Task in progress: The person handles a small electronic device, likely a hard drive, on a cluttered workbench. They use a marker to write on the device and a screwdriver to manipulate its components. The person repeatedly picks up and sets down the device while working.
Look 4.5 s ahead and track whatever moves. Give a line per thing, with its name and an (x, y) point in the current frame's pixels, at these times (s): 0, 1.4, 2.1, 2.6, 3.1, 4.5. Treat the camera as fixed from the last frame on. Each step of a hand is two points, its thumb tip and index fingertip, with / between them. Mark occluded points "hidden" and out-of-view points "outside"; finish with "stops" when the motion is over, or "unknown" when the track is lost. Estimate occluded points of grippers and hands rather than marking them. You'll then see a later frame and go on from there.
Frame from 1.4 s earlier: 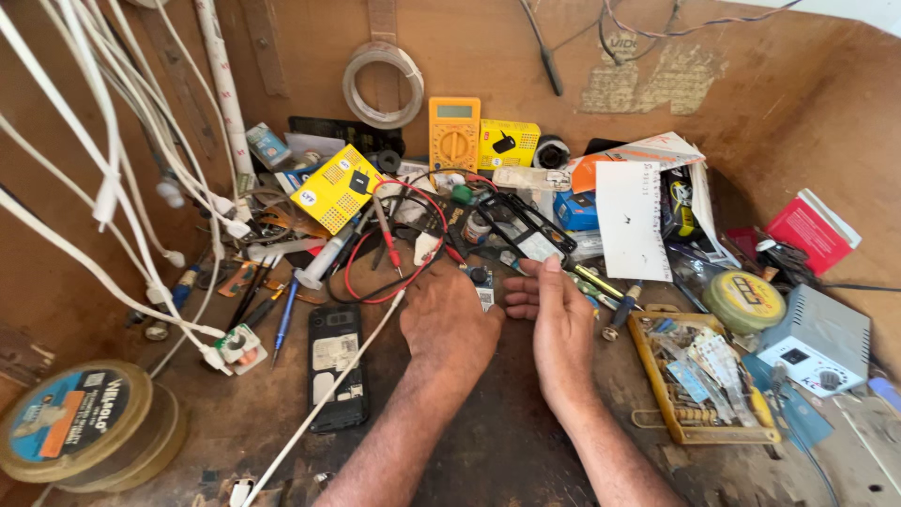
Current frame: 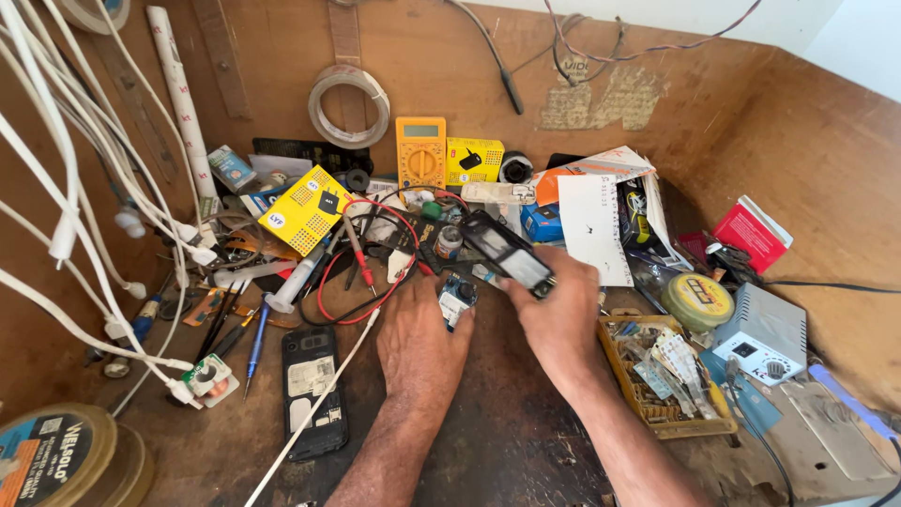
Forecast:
black phone front housing with keypad: (507, 253) (430, 287) (427, 303) (424, 302) (421, 300) (433, 301)
blue phone circuit board: (455, 300) (455, 300) hidden hidden hidden (480, 266)
black phone rear frame: hidden (491, 272) (481, 293) (515, 263) (524, 273) (489, 361)
left hand: (469, 310)/(438, 280) (399, 265)/(422, 282) (401, 272)/(412, 291) (399, 270)/(415, 291) (399, 270)/(420, 284) (404, 265)/(426, 272)
right hand: (510, 284)/(538, 254) (495, 338)/(507, 295) (498, 305)/(516, 290) (536, 283)/(555, 271) (545, 292)/(559, 283) (496, 250)/(496, 241)

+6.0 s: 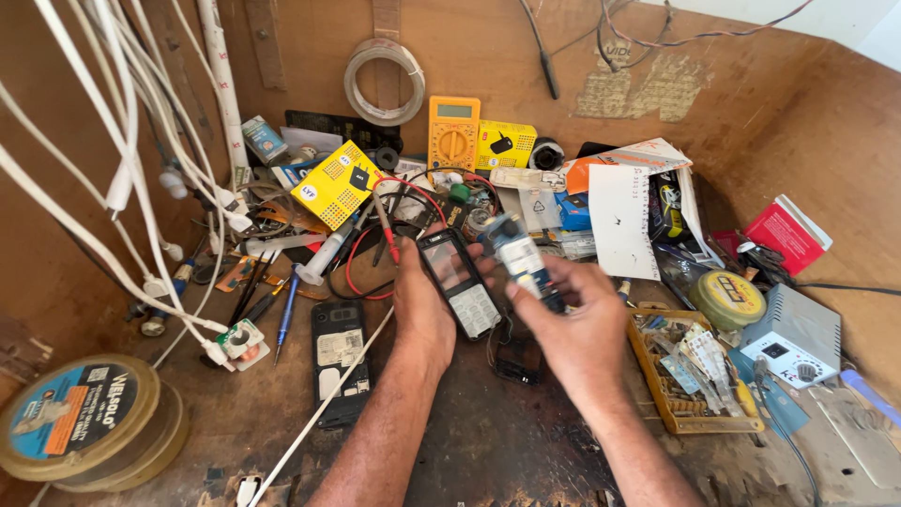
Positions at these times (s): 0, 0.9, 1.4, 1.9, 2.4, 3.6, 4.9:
black phone front housing with keypad: (459, 283) (442, 268) (461, 264) (439, 257) (446, 261) (441, 262) (444, 255)
blue phone circuit board: (522, 265) (477, 280) (548, 249) (501, 293) (515, 270) (505, 279) (473, 280)
left hand: (403, 242)/(445, 228) (406, 241)/(443, 220) (430, 215)/(449, 195) (396, 211)/(420, 201) (404, 223)/(423, 203) (391, 219)/(429, 219) (407, 229)/(439, 212)
right hand: (516, 296)/(540, 268) (466, 304)/(494, 277) (567, 265)/(548, 264) (519, 307)/(503, 318) (524, 276)/(515, 278) (520, 293)/(510, 284) (466, 305)/(493, 269)

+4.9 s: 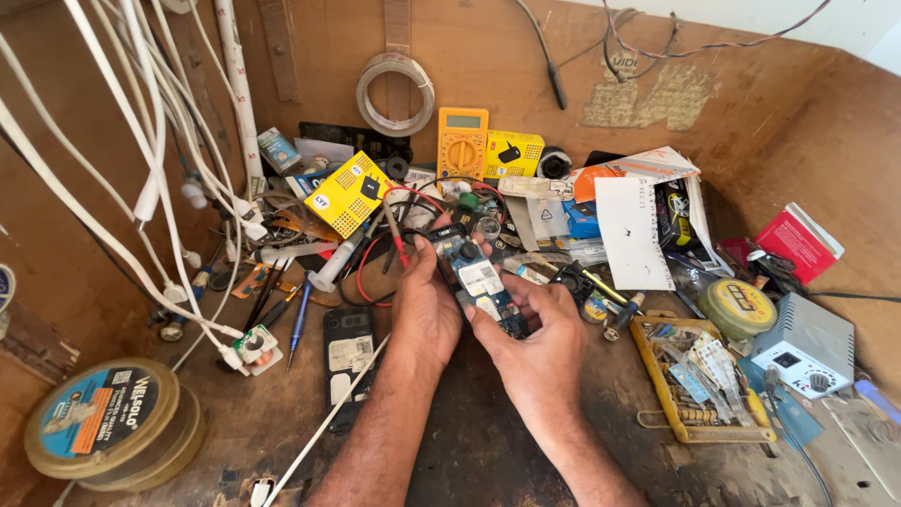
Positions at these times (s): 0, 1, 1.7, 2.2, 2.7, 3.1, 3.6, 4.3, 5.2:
black phone front housing with keypad: (453, 262) (460, 276) (461, 282) (467, 283) (470, 283) (467, 280) (436, 262) (438, 268) (475, 288)
blue phone circuit board: (481, 287) (477, 281) (464, 282) (470, 283) (472, 282) (469, 279) (438, 261) (439, 267) (477, 286)
black phone rear frame: (567, 289) (567, 289) (567, 289) (567, 289) (567, 289) (567, 289) (567, 289) (528, 324) (529, 340)
left hand: (417, 237)/(448, 220) (420, 241)/(455, 221) (464, 259)/(468, 241) (465, 257)/(474, 238) (469, 256)/(475, 237) (464, 253)/(470, 235) (427, 233)/(427, 212) (434, 239)/(429, 221) (477, 260)/(460, 223)
right hand: (475, 311)/(502, 277) (466, 305)/(495, 277) (499, 293)/(511, 274) (498, 348)/(510, 291) (521, 323)/(524, 320) (534, 304)/(536, 311) (493, 343)/(509, 286) (510, 302)/(519, 278) (500, 308)/(501, 308)

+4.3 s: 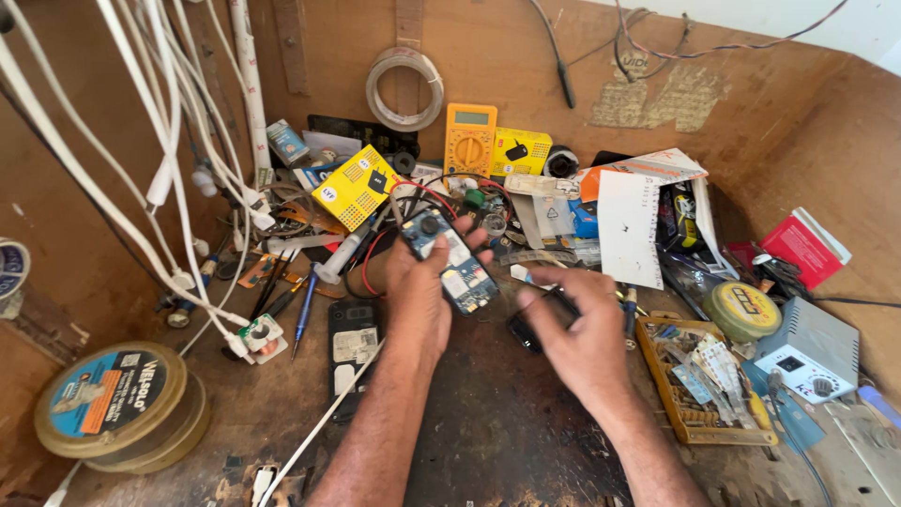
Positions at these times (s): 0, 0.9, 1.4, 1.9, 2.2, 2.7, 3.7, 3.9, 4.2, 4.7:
black phone front housing with keypad: (448, 262) (485, 283) (487, 282) (491, 284) (505, 296) (502, 298) (482, 302) (484, 308) (486, 305) (477, 305)
blue phone circuit board: (449, 261) (486, 282) (488, 280) (492, 283) (507, 295) (503, 297) (483, 301) (484, 307) (486, 304) (477, 304)
left hand: (445, 233)/(441, 215) (488, 255)/(471, 217) (492, 259)/(479, 221) (491, 263)/(485, 227) (509, 275)/(507, 239) (503, 273)/(502, 243) (497, 276)/(488, 260) (500, 283)/(494, 262) (485, 277)/(482, 255) (473, 276)/(471, 259)
right hand: (520, 298)/(530, 274) (509, 304)/(510, 304) (512, 303)/(513, 304) (517, 296)/(516, 303) (517, 286)/(516, 291) (520, 286)/(515, 288) (623, 271)/(619, 269) (637, 272)/(633, 270) (614, 280)/(614, 272) (596, 294)/(605, 313)

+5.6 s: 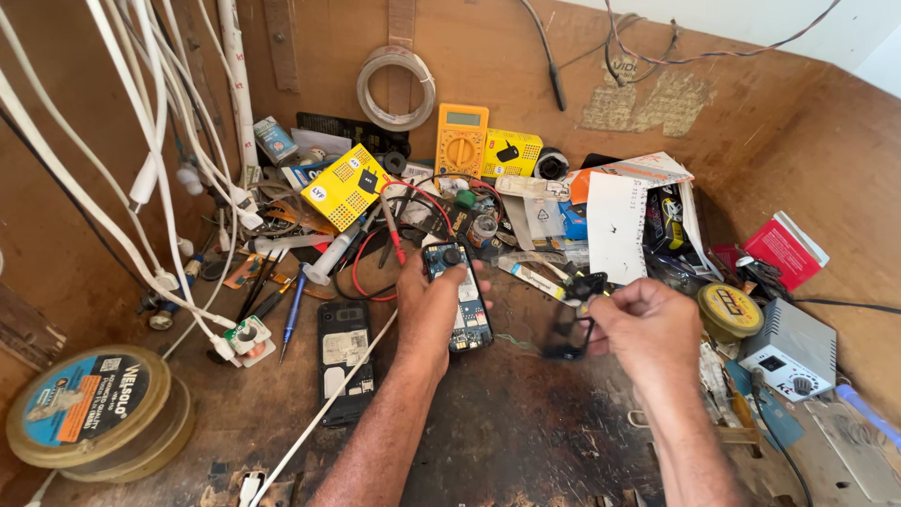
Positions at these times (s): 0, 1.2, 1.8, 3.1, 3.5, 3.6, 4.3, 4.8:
black phone front housing with keypad: (459, 299) (502, 321) (490, 302) (477, 277) hidden hidden hidden hidden
blue phone circuit board: (459, 297) (503, 320) (490, 300) (477, 276) (488, 279) (488, 278) (490, 286) (486, 292)
black phone rear frame: (574, 317) (580, 301) (529, 260) (517, 269) (500, 276) (499, 275) (499, 283) (492, 289)
thin green tangled thread: (517, 342) (528, 372) hidden hidden hidden hidden hidden hidden
left hand: (461, 268)/(457, 251) (530, 283)/(542, 279) (512, 271)/(507, 253) (450, 243)/(464, 213) (454, 248)/(469, 216) (456, 251)/(470, 219) (447, 243)/(473, 228) (461, 247)/(475, 232)
right hand: (596, 305)/(601, 306) (535, 260)/(549, 245) (505, 310)/(523, 269) (498, 330)/(530, 283) (491, 333)/(528, 288) (489, 330)/(527, 287) (483, 333)/(522, 288) (480, 342)/(515, 293)

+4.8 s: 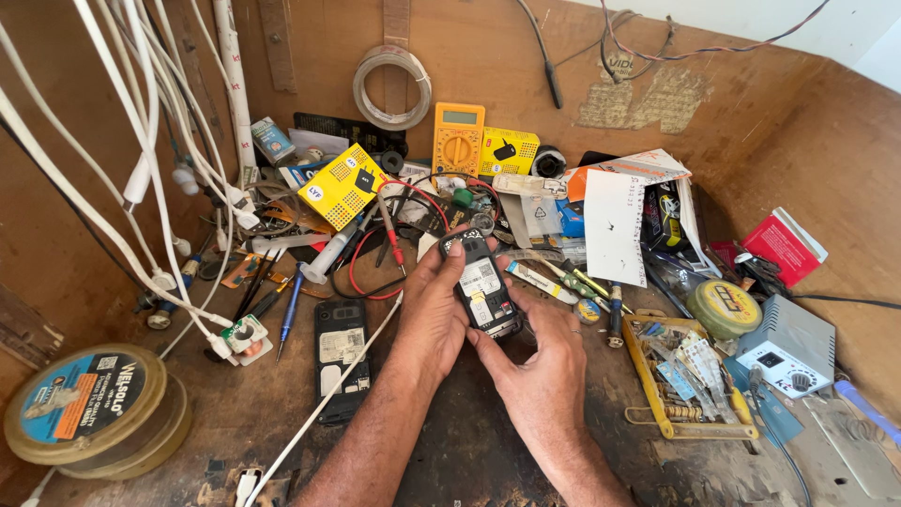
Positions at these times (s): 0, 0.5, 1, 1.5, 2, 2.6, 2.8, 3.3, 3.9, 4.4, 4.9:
black phone rear frame: (480, 283) (479, 292) (491, 298) (490, 303) (531, 281) (509, 260) (482, 233) (482, 225) (462, 246) (467, 252) (460, 250)
thin green tangled thread: hidden hidden (517, 364) (514, 373) (539, 347) (528, 323) (531, 321) (538, 317) (538, 324) (555, 318) hidden
left hand: (455, 244)/(470, 229) (468, 242)/(476, 238) (492, 254)/(495, 241) (490, 258)/(494, 246) (519, 311)/(519, 296) (502, 290)/(500, 277) (480, 261)/(480, 252) (477, 258)/(481, 243) (473, 246)/(483, 238) (482, 255)/(486, 241) (475, 254)/(479, 242)
right hand: (475, 338)/(509, 290) (506, 305)/(515, 291) (507, 252)/(505, 257) (503, 255)/(503, 259) (562, 241)/(562, 251) (518, 290)/(522, 280) (527, 287)/(514, 287) (558, 276)/(540, 288) (560, 277)/(540, 289) (581, 270)/(568, 278) (612, 266)/(598, 274)

